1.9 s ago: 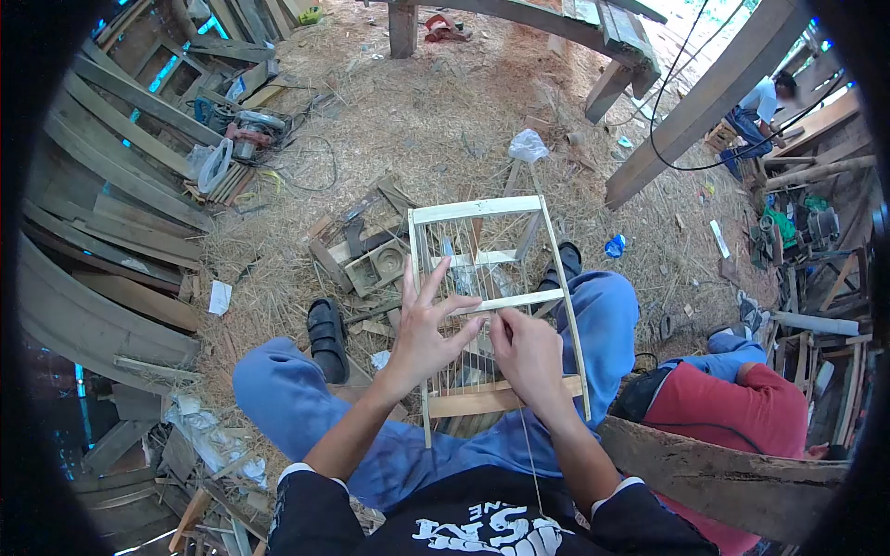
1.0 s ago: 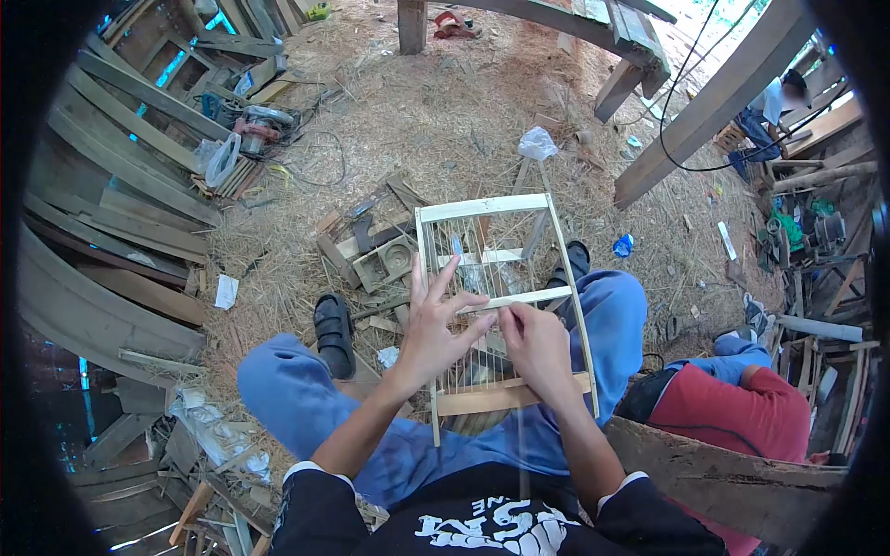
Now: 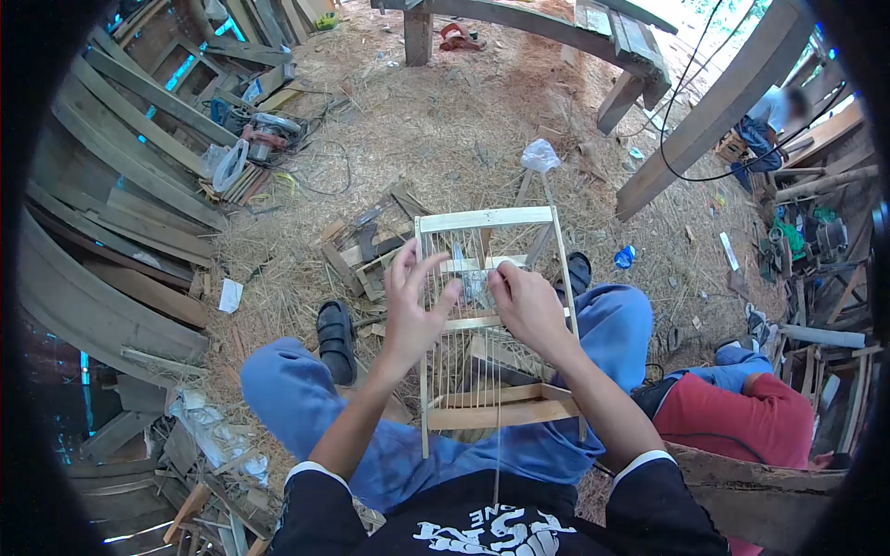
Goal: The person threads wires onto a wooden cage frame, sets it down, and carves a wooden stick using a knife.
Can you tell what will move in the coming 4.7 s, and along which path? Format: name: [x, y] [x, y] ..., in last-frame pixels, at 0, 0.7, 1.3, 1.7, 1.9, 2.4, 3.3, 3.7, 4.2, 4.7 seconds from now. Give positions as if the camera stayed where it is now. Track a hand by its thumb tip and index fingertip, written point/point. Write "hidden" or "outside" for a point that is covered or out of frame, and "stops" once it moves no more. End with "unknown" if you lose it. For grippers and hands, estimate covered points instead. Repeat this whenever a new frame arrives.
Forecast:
thin wire rod: [499, 382] [502, 375] [497, 373] [498, 373] [500, 372] [499, 373] [499, 371] stops
left hand: [459, 290]/[447, 262] [475, 314]/[462, 278] [468, 320]/[456, 282] unknown
right hand: [492, 275]/[503, 285] [491, 262]/[498, 272] [479, 257]/[490, 267] [483, 258]/[496, 267] [483, 257]/[497, 267] [484, 256]/[496, 266] [484, 260]/[496, 266] [485, 270]/[499, 275] stops

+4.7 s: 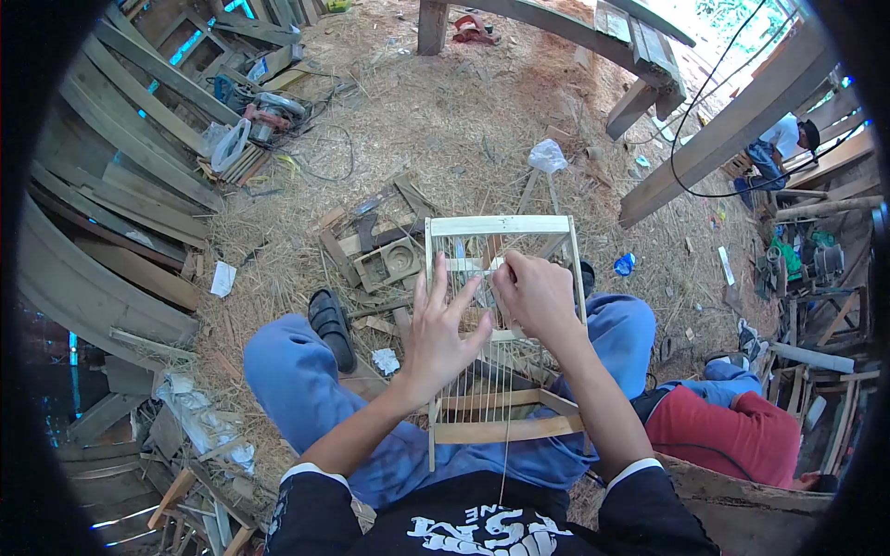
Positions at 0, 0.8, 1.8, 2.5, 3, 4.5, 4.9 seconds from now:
wooden cage frame: [503, 331] [513, 328] [509, 327] [516, 325] [503, 269] [441, 215] [474, 195]
thin wire rod: [508, 373] [515, 370] [516, 367] [516, 365] [501, 303] [456, 218] [489, 203]
left hand: [485, 318]/[474, 280] [493, 310]/[485, 277] [492, 315]/[485, 284] [483, 306]/[458, 252] [451, 273]/[413, 229] [378, 230]/[347, 202] [424, 253]/[389, 218]
right hand: [500, 269]/[514, 277] [517, 307]/[528, 314] [513, 297]/[521, 301] [528, 317]/[536, 321] [513, 267]/[520, 261] [478, 284]/[490, 299] [501, 268]/[508, 290]

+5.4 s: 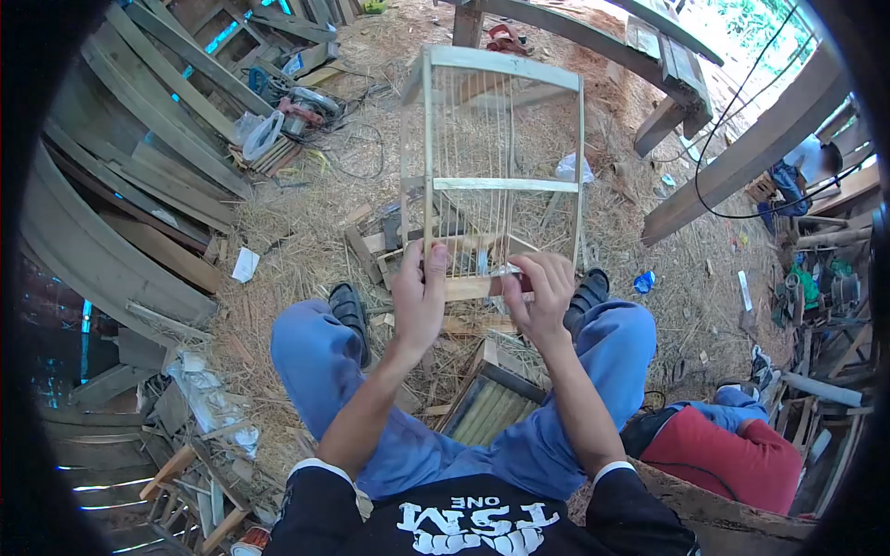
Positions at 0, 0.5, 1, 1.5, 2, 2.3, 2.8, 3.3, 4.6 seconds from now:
wooden cage frame: [498, 181] [481, 165] [475, 162] [452, 161] [453, 166] [454, 170] [450, 174] [463, 181] [485, 171]
thin wire rod: [510, 181] [492, 161] [501, 157] [494, 156] hidden hidden hidden hidden [503, 169]
left hand: [438, 247]/[442, 249] [424, 250]/[426, 246] [430, 252]/[431, 242] [433, 252]/[432, 242] [445, 260]/[440, 250] [446, 263]/[441, 252] [457, 264]/[449, 253] [461, 254]/[456, 247] [459, 262]/[462, 245]
right hand: [508, 272]/[516, 271] [491, 286]/[501, 270] [503, 275]/[506, 264] [495, 273]/[497, 260] [497, 279]/[496, 264] [494, 279]/[495, 266] [496, 283]/[494, 266] [503, 282]/[499, 272] [548, 260]/[547, 251]

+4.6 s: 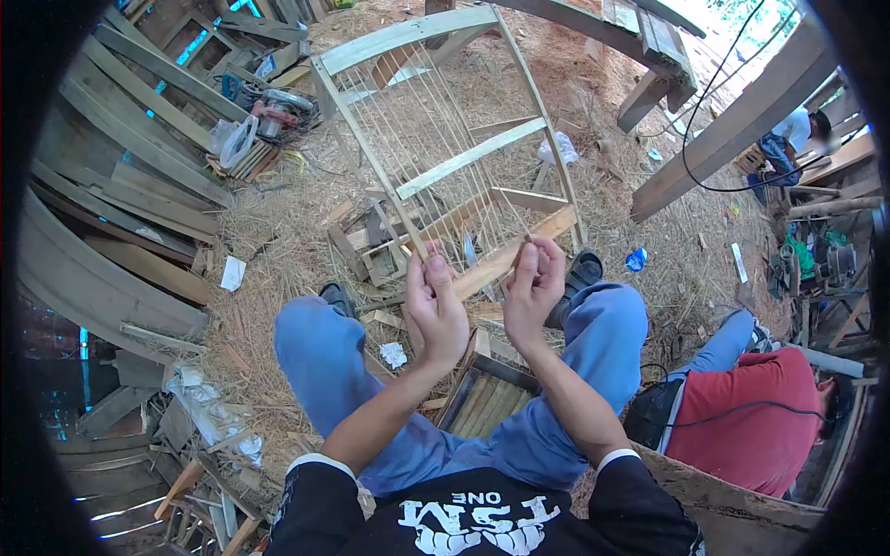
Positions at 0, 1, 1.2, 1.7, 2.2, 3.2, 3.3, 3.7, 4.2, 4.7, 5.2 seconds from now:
wooden cage frame: [456, 160] [458, 166] [469, 170] [463, 165] [467, 167] [462, 169] [463, 170] [461, 171] [464, 171] [479, 176] [484, 179]
thin wire rod: [476, 156] [480, 163] [489, 169] [476, 161] [498, 162] [519, 169] [521, 169] [518, 170] [520, 170] [526, 176] [528, 180]
left hand: [434, 258]/[437, 240] [428, 239]/[433, 226] [432, 242]/[438, 232] [416, 236]/[414, 228] [428, 260]/[419, 238] [445, 274]/[434, 242] [444, 274]/[433, 243] [451, 275]/[432, 242] [445, 273]/[434, 242] [455, 270]/[435, 241] [456, 267]/[437, 240]
right hand: [530, 248]/[529, 238] [509, 255]/[504, 245] [514, 252]/[511, 240] [509, 273]/[511, 263] [493, 274]/[495, 264] [487, 278]/[490, 273] [486, 279]/[490, 273] [485, 278]/[489, 272] [490, 276]/[492, 274] [501, 268]/[502, 260] [504, 267]/[502, 260]

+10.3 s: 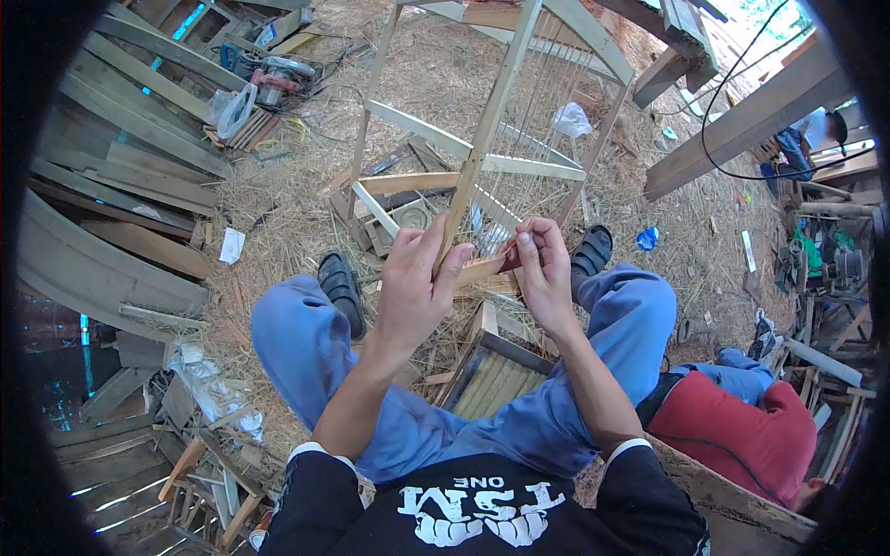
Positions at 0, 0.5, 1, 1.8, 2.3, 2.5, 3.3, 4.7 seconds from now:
wooden cage frame: [491, 142] [488, 147] [480, 146] [486, 145] [519, 157] [509, 161] [486, 175] [522, 239]
thin wire rod: [548, 146] [537, 145] [496, 143] [506, 141] hidden hidden hidden hidden
left hand: [469, 250]/[449, 209] [451, 239]/[438, 207] [427, 220]/[421, 198] [432, 222]/[420, 197] [467, 230]/[440, 204] [478, 223]/[432, 195] [413, 192]/[400, 193] [458, 221]/[455, 219]
right hand: [521, 234]/[516, 232] [522, 230]/[516, 224] [507, 240]/[512, 207] [499, 241]/[510, 198] [585, 199]/[597, 183] [575, 208]/[588, 190] [579, 200]/[578, 206] [544, 204]/[539, 211]

